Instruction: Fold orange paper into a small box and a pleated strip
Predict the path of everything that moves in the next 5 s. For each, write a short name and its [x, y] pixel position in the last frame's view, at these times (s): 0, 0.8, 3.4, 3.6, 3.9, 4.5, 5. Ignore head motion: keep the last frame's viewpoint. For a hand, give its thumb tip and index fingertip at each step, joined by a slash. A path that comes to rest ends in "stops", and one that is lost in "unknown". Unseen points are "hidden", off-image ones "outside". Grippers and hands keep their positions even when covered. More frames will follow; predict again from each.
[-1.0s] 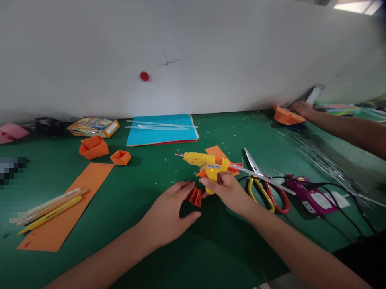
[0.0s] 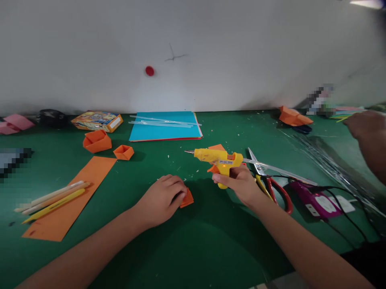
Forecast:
yellow hot glue gun: [220, 159] [217, 184] [200, 191] [200, 189] stops
right hand: [213, 176]/[213, 172] [200, 197]/[202, 195] [193, 204]/[194, 199] [193, 203]/[193, 198] [195, 201]/[193, 196] stops

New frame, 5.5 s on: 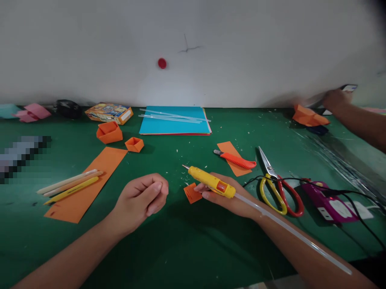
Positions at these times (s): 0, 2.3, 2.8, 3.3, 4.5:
yellow hot glue gun: [212, 182] [211, 182] [211, 183] [210, 181] [225, 180]
right hand: [204, 194]/[199, 189] [204, 195]/[200, 190] [205, 195]/[201, 189] [204, 195]/[200, 189] [220, 190]/[216, 188]

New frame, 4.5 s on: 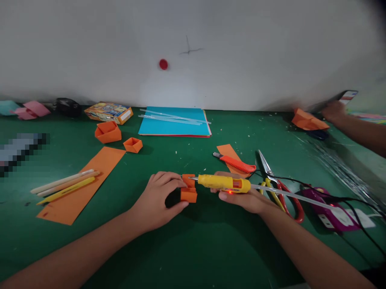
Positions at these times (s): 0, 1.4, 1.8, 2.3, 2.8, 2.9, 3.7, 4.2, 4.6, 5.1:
yellow hot glue gun: [224, 184] [217, 196] [217, 199] [213, 201] [213, 199] stops
pleated orange paper strip: [189, 189] [185, 202] [186, 206] [184, 200] stops
left hand: [184, 200]/[186, 188] [178, 210]/[186, 192] [180, 209]/[188, 196] [178, 205]/[186, 191] stops
right hand: [218, 195]/[215, 192] [211, 206]/[217, 202] [211, 209]/[215, 205] [211, 209]/[216, 206] [211, 207]/[214, 205] [211, 207]/[214, 204] [208, 207]/[215, 206] [207, 207]/[217, 206] [208, 207]/[219, 206] [208, 207]/[221, 206]

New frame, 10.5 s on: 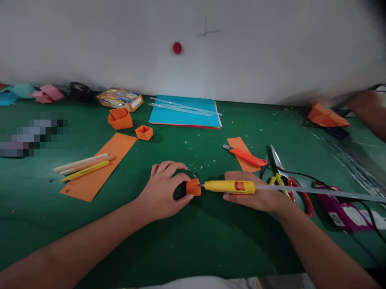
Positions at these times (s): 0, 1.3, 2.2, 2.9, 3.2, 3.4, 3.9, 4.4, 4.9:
yellow hot glue gun: [230, 187] [230, 188] [232, 190] [230, 191] [225, 197] [222, 202] [221, 204] [222, 203] [225, 202]
right hand: [224, 197]/[237, 193] [224, 197]/[237, 194] [226, 200]/[241, 196] [223, 198]/[229, 197] [224, 201]/[227, 201] [222, 205]/[225, 203] [221, 207]/[227, 205] [221, 207]/[229, 206] [224, 204]/[234, 205]

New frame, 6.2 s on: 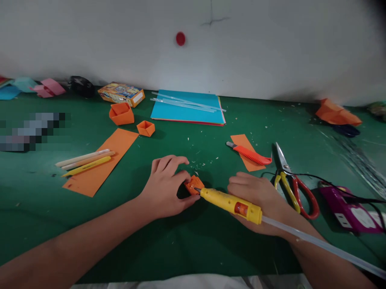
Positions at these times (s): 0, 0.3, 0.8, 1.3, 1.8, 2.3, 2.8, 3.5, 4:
yellow hot glue gun: [231, 206] [233, 202] [232, 202] [232, 205] [232, 201] [233, 195] [234, 188] [242, 185] [239, 168]
right hand: [228, 209]/[241, 206] [229, 204]/[242, 204] [229, 206]/[237, 202] [231, 207]/[242, 205] [228, 204]/[241, 202] [228, 198]/[240, 198] [228, 192]/[231, 193] [236, 189]/[240, 190] [230, 175]/[236, 169]

